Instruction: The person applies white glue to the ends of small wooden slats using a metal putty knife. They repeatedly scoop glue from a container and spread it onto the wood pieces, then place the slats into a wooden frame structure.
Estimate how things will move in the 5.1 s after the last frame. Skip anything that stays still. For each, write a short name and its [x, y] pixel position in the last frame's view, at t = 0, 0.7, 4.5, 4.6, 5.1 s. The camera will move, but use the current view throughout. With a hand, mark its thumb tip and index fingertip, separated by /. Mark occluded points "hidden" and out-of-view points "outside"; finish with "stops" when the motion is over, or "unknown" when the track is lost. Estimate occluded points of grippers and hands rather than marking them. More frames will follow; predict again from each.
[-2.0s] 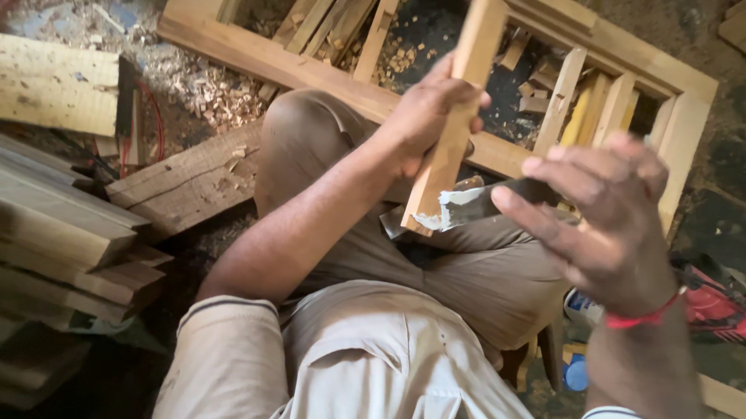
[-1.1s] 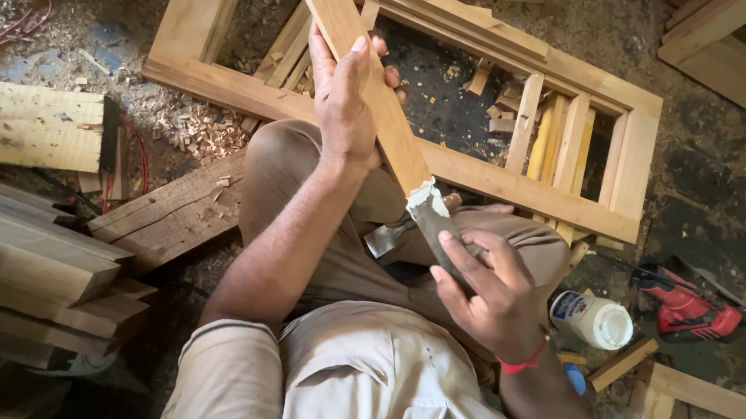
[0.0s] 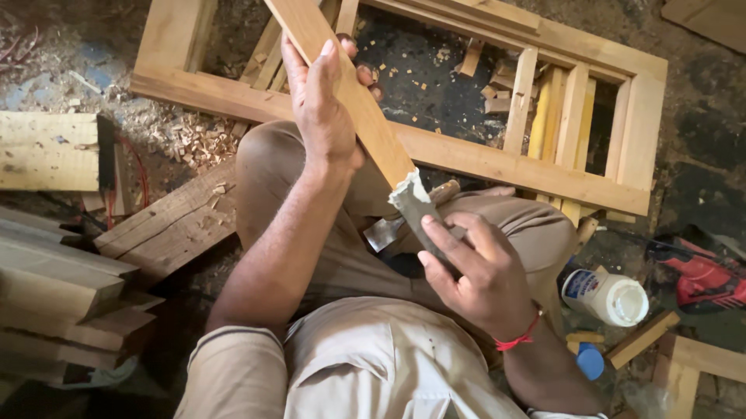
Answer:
metal putty knife: [427, 223] [427, 213] [458, 107] stops
short wooden slat: [335, 74] [371, 96] [238, 33] [233, 27] [234, 23]
left hand: [328, 51]/[306, 18] [369, 72]/[372, 45] [258, 74]/[248, 77] [256, 70]/[245, 72] [262, 81]/[247, 77]
right hand: [434, 258]/[437, 221] [469, 234]/[444, 213] [461, 98]/[457, 102] stops

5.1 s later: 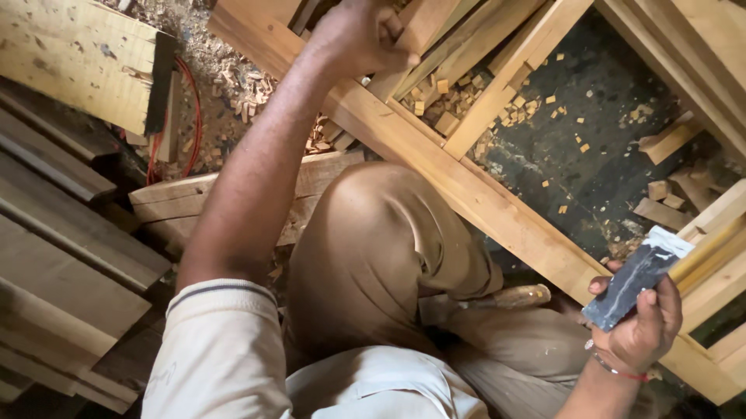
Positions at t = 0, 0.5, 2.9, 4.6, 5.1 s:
metal putty knife: [635, 278] [635, 281] [696, 353] outside outside
short wooden slat: [422, 29] [428, 27] [492, 34] stops
left hand: [409, 60]/[392, 35] [404, 59]/[392, 20] [675, 155]/[671, 135] [631, 271]/[644, 283] unknown
right hand: [651, 292]/[638, 266] [649, 298]/[633, 273] [710, 378]/[704, 346] outside outside

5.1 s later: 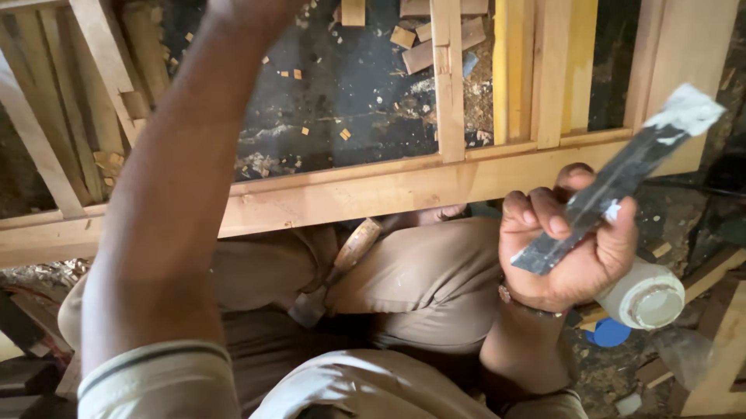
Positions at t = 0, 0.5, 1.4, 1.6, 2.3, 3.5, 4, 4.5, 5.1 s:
metal putty knife: [615, 180] [556, 158] [296, 398] [288, 380] [287, 399] outside outside outside outside
short wooden slat: hidden [138, 91] [114, 401] [112, 399] [115, 414] outside outside outside outside
right hand: [626, 211]/[595, 199] [587, 181]/[566, 138] [333, 399]/[299, 410] [320, 376]/[278, 393] [322, 410]/[286, 412] outside outside outside outside

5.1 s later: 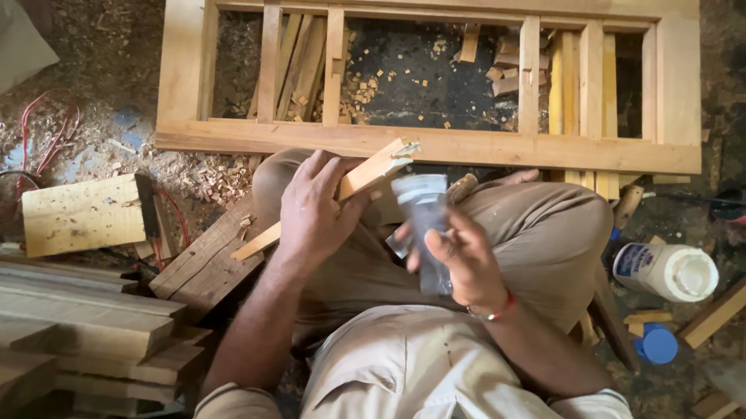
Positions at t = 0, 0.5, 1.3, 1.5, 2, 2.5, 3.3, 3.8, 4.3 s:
metal putty knife: [428, 230] [430, 153] [474, 177] [486, 162] [456, 193] [486, 221] outside [705, 261] [701, 267]
short wooden slat: [325, 200] [333, 192] [326, 194] [324, 195] [332, 201] [339, 214] [337, 182] [303, 178] [309, 178]
left hand: [371, 192]/[360, 160] [378, 178]/[372, 141] [373, 187]/[375, 131] [373, 188]/[376, 134] [384, 197]/[384, 150] [411, 214]/[390, 176] [360, 196]/[342, 166] [319, 199]/[296, 179] [322, 201]/[300, 182]
right hand: [434, 230]/[420, 209] [411, 186]/[442, 137] [457, 187]/[465, 168] [468, 188]/[492, 152] [467, 225]/[460, 184] [512, 243]/[490, 212] outside [732, 268]/[727, 269] [735, 263]/[733, 271]

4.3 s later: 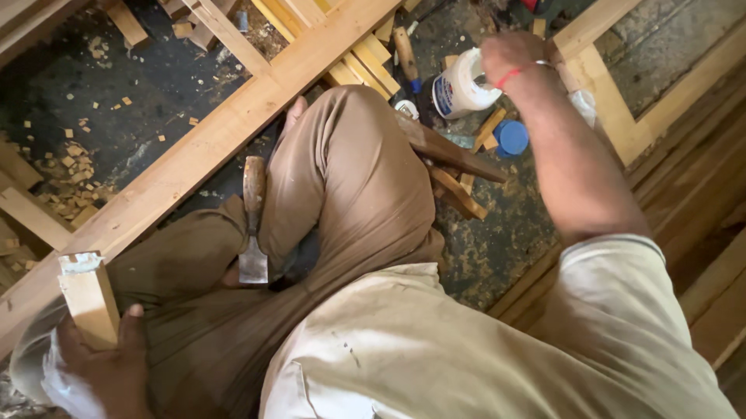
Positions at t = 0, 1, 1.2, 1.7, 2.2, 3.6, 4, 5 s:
metal putty knife: [481, 79] [483, 79] [490, 74] [525, 73] [526, 77] [214, 226] [212, 215] [212, 199]
short wooden slat: [96, 320] [89, 323] [95, 333] [85, 339] [83, 352] [91, 404] [93, 402] [134, 393]
left hand: [139, 321]/[90, 334] [134, 325]/[90, 337] [137, 327]/[92, 348] [131, 335]/[79, 349] [129, 344]/[79, 354] [193, 320]/[138, 289] [188, 318]/[131, 289] [191, 314]/[136, 277]
right hand: [496, 59]/[500, 65] [500, 69]/[503, 75] [507, 65]/[506, 68] [538, 87]/[538, 76] [525, 104]/[533, 87] [251, 228]/[211, 237] [242, 217]/[212, 220] [213, 262]/[210, 179]

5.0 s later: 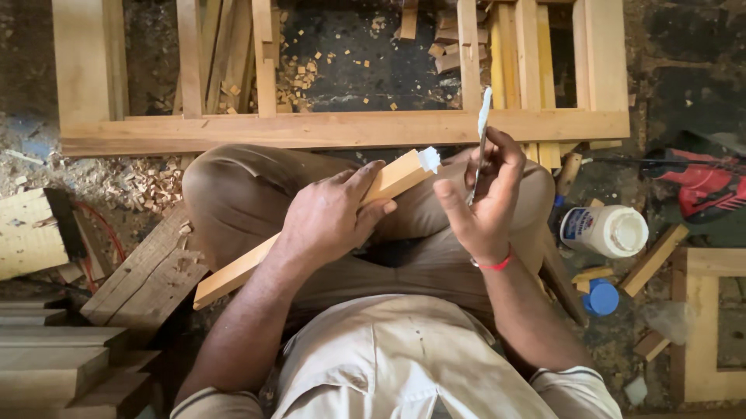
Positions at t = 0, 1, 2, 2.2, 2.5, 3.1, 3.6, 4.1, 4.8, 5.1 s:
metal putty knife: [480, 145] [461, 122] [468, 179] [464, 177] [462, 176] [511, 187] [466, 191] [397, 200] [398, 202] [391, 198]
short wooden slat: [317, 227] [308, 207] [296, 193] [297, 192] [297, 194] [206, 96] [286, 89] [248, 109] [241, 111] [294, 119]
left hand: [393, 206]/[377, 160] [381, 222]/[383, 165] [364, 192]/[373, 145] [366, 192]/[374, 145] [369, 189]/[368, 141] [274, 123]/[191, 64] [310, 141]/[305, 111] [257, 103]/[244, 71] [241, 116]/[235, 79] [291, 118]/[288, 83]
right hand: [442, 183]/[486, 134] [450, 174]/[464, 107] [457, 209]/[462, 181] [452, 206]/[455, 178] [457, 208]/[458, 177] [544, 209]/[503, 169] [470, 222]/[475, 184] [398, 223]/[391, 199] [412, 233]/[392, 205] [418, 205]/[401, 191]

